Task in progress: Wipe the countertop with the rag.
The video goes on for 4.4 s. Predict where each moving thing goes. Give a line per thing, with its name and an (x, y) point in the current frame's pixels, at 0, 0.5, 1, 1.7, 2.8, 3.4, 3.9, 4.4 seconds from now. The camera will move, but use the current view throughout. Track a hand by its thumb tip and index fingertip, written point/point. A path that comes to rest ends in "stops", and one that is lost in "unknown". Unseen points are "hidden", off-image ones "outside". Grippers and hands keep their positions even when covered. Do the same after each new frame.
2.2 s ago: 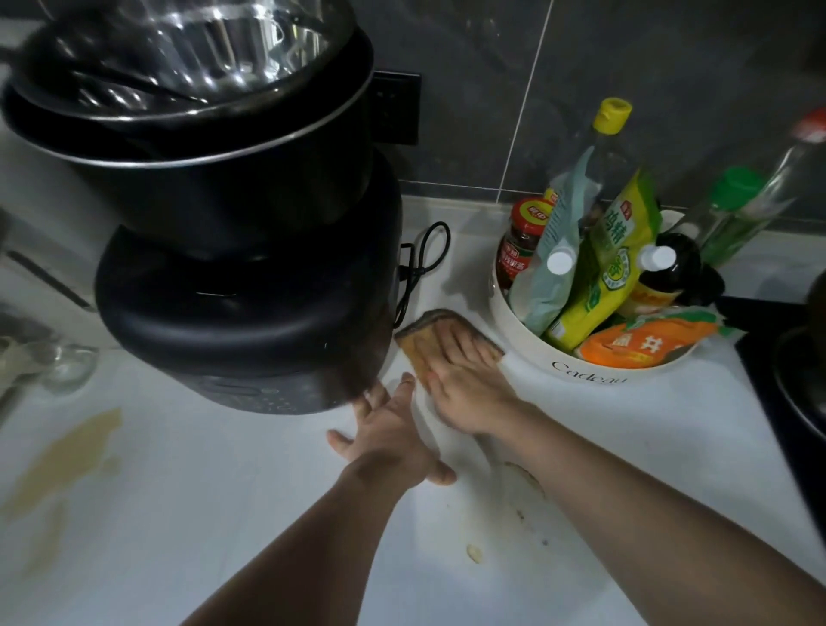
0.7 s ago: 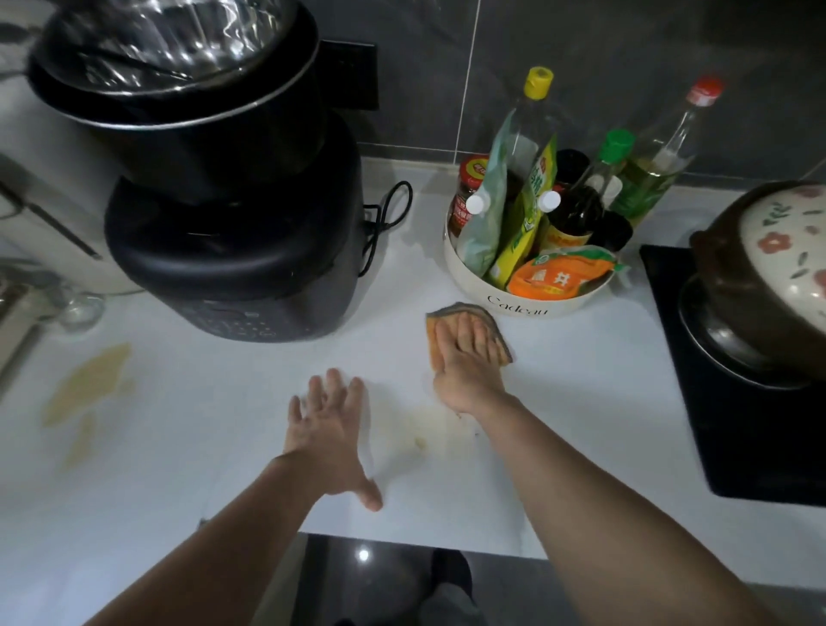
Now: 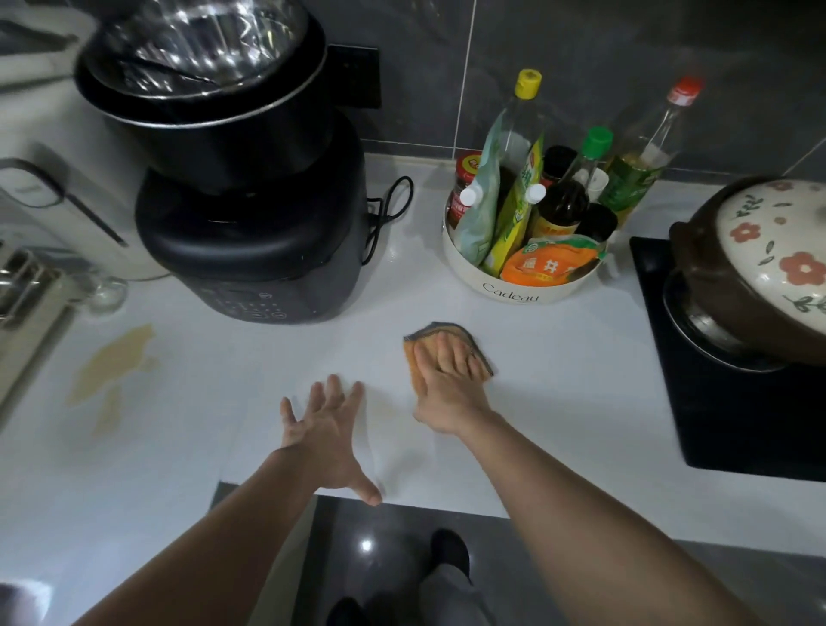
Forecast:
orange rag with gray edging: (445, 352) (452, 384) (496, 365) (492, 405) (557, 409) (580, 343) (547, 409) (536, 393)
left hand: (380, 498)/(357, 376) (373, 494)/(341, 369) (393, 496)/(353, 371) (472, 530)/(419, 413) (571, 408)/(548, 381) (491, 318)/(498, 318) (474, 375)/(485, 376) (474, 426)/(488, 420)
right hand: (419, 383)/(419, 340) (443, 424)/(424, 389) (473, 394)/(469, 359) (490, 422)/(488, 418) (552, 387)/(554, 384) (673, 313)/(656, 309) (609, 384)/(604, 377) (596, 431)/(604, 432)

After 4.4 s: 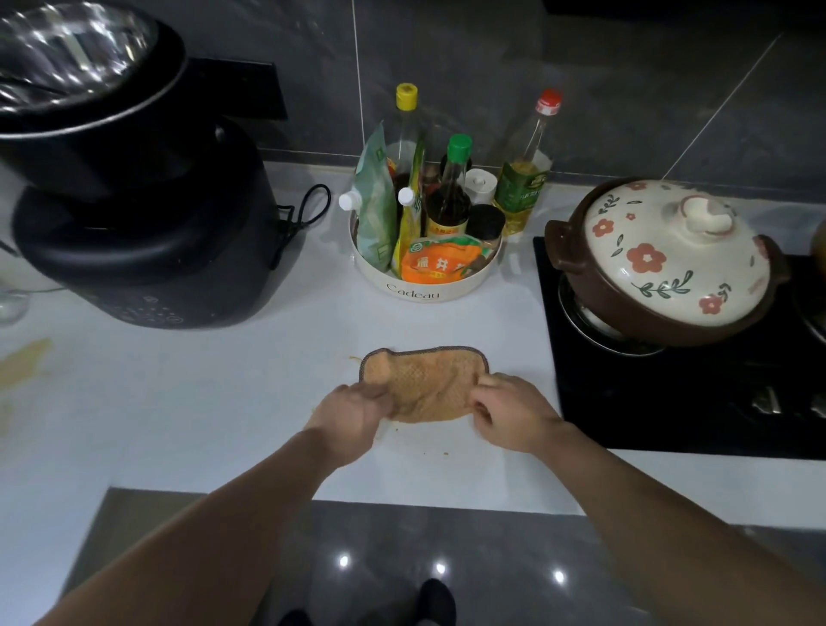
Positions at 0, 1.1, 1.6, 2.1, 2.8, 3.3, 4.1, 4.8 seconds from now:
orange rag with gray edging: (425, 383) (389, 374) (469, 346) (509, 405) (469, 427) (393, 422) (366, 422) (196, 397)
left hand: (365, 418)/(382, 411) (344, 395)/(347, 375) (357, 445)/(333, 378) (358, 454)/(337, 383) (256, 495)/(234, 403) (255, 494)/(222, 391) (254, 492)/(221, 391) (123, 528)/(80, 436)
right hand: (479, 416)/(484, 416) (389, 327)/(388, 322) (459, 362)/(457, 337) (493, 416)/(498, 378) (445, 439)/(462, 398) (365, 436)/(391, 395) (339, 436)/(363, 394) (162, 414)/(191, 367)

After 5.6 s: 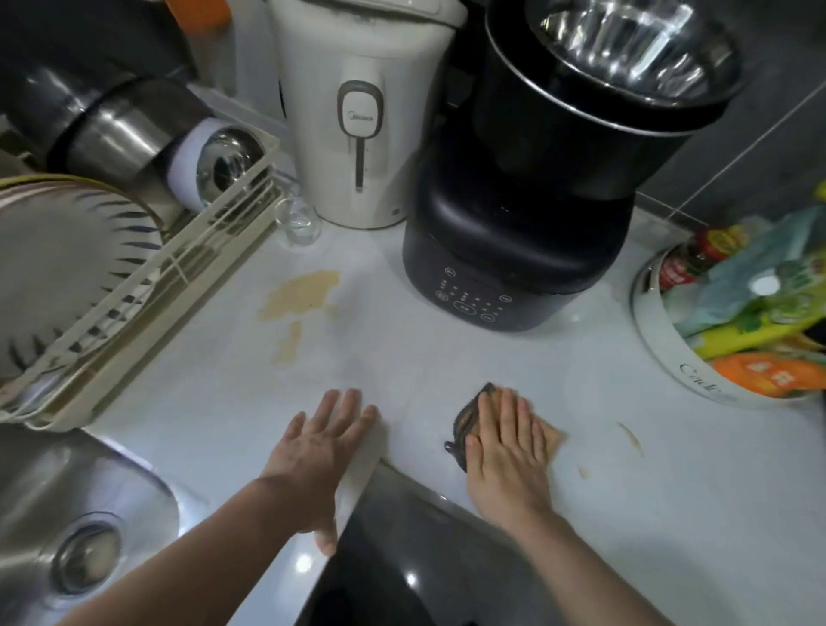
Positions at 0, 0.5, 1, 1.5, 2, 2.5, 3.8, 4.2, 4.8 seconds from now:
orange rag with gray edging: (501, 430) (588, 467) (664, 463) (624, 434) (753, 582) (672, 567) (444, 399) (421, 409) (385, 339)
left hand: (344, 535)/(370, 395) (430, 508)/(397, 397) (535, 548)/(496, 401) (543, 556)/(503, 403) (548, 559)/(504, 402) (551, 563)/(510, 403) (405, 484)/(336, 395) (352, 486)/(242, 399) (308, 452)/(198, 368)
right hand: (477, 435)/(492, 393) (567, 470)/(581, 428) (638, 455)/(663, 429) (597, 430)/(617, 398) (724, 577)/(733, 529) (644, 566)/(649, 513) (417, 411)/(426, 363) (386, 425)/(406, 377) (354, 347)/(373, 302)

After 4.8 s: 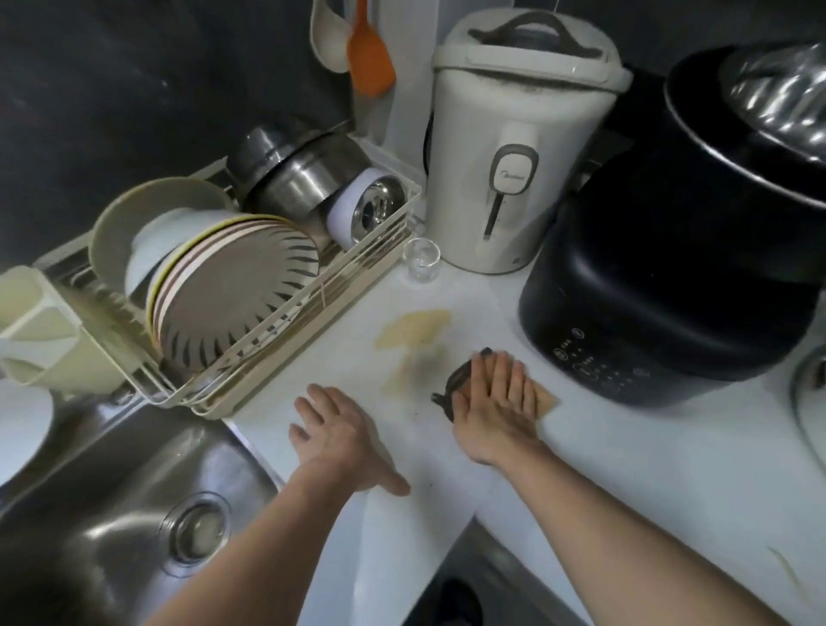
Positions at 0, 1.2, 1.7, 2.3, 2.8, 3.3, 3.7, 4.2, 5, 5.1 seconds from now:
orange rag with gray edging: (493, 390) (475, 326) (443, 320) (449, 361) (444, 333) (398, 334) (395, 337) (446, 398) (392, 360) (357, 391)
left hand: (406, 490)/(321, 386) (410, 477)/(322, 378) (407, 478)/(323, 377) (407, 479)/(323, 376) (407, 478)/(322, 375) (407, 482)/(322, 379) (405, 481)/(321, 379) (417, 480)/(337, 396) (403, 592)/(328, 454) (402, 590)/(329, 454)
right hand: (461, 391)/(485, 350) (461, 331)/(469, 297) (421, 329)/(428, 293) (437, 381)/(426, 343) (427, 342)/(426, 305) (378, 347)/(380, 310) (372, 351)/(374, 313) (418, 407)/(435, 362) (366, 374)/(381, 334) (333, 407)/(334, 363)

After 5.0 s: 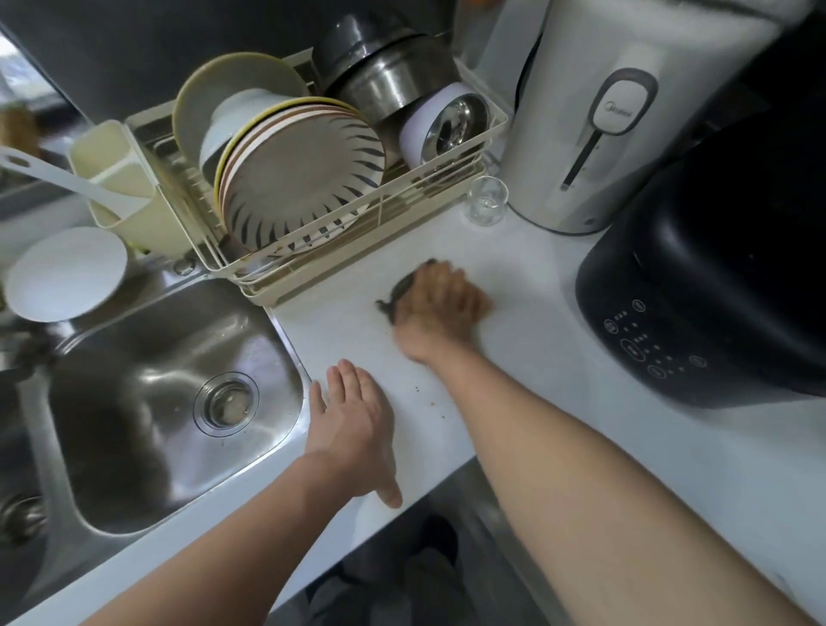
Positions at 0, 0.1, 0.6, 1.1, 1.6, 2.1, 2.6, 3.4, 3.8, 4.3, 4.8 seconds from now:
orange rag with gray edging: (434, 294) (393, 314) (409, 285) (508, 311) (551, 379) (487, 327) (418, 379) (577, 468) (521, 324) (426, 290) (375, 323)
left hand: (395, 499)/(354, 363) (395, 497)/(355, 363) (393, 419)/(370, 438) (432, 513)/(388, 400) (397, 540)/(380, 450) (398, 538)/(383, 445) (397, 512)/(362, 447) (552, 540)/(507, 436) (464, 438)/(394, 343) (444, 396)/(396, 334) (393, 440)/(368, 430)
right hand: (405, 300)/(428, 266) (367, 323)/(377, 283) (381, 295)/(393, 257) (481, 319)/(495, 281) (519, 383)/(539, 341) (459, 332)/(471, 292) (385, 396)/(393, 347) (542, 475)/(558, 421) (491, 327)/(510, 288) (406, 303)/(398, 272) (357, 336)/(345, 300)

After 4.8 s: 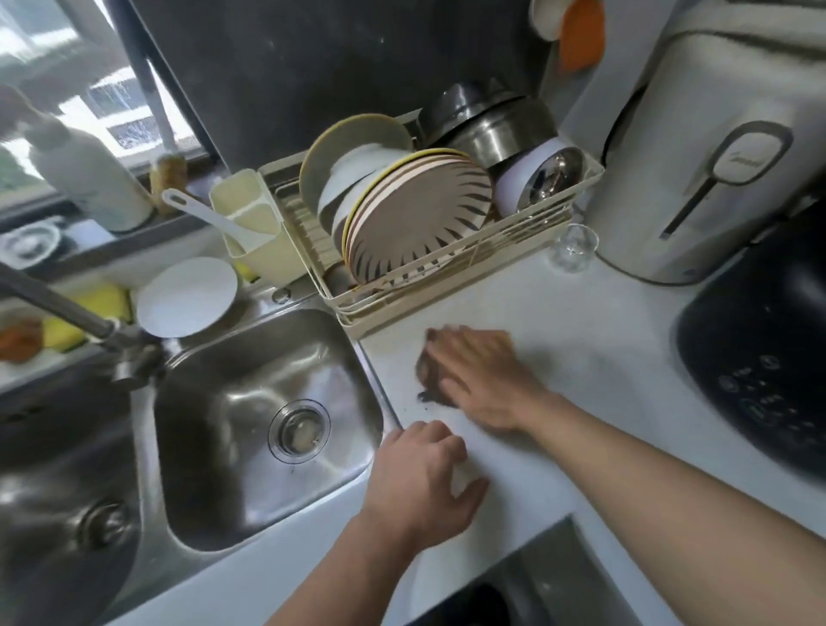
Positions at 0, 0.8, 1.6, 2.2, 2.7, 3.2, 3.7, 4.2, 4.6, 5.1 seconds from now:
orange rag with gray edging: (462, 361) (510, 380) (496, 357) (746, 540) outside outside outside outside outside outside
left hand: (486, 486)/(458, 472) (493, 543)/(456, 479) (509, 503)/(476, 463) outside/(641, 505) outside/(692, 535) outside/(687, 538) outside/(804, 602) outside/(794, 603) outside outside
right hand: (445, 373)/(432, 336) (479, 383)/(496, 346) (467, 367)/(472, 329) (706, 532)/(733, 492) outside outside/(804, 573) outside outside outside outside

